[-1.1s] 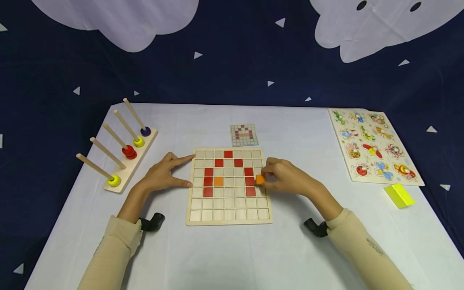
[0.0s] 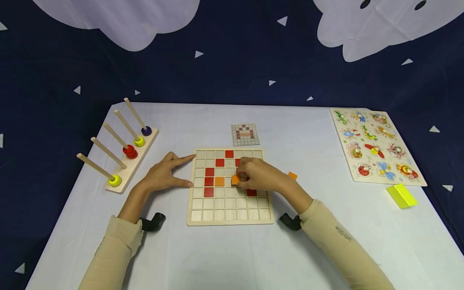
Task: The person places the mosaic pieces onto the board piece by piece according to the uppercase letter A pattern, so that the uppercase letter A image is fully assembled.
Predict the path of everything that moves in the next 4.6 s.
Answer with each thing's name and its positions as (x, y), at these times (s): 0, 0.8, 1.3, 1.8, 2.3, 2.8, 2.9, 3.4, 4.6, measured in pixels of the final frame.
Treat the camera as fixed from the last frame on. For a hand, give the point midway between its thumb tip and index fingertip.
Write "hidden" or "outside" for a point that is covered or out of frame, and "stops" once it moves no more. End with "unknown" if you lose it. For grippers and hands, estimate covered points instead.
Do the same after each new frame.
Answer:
right hand: (240, 183) (233, 185) (232, 185) (262, 179) (288, 180) (293, 180) stops

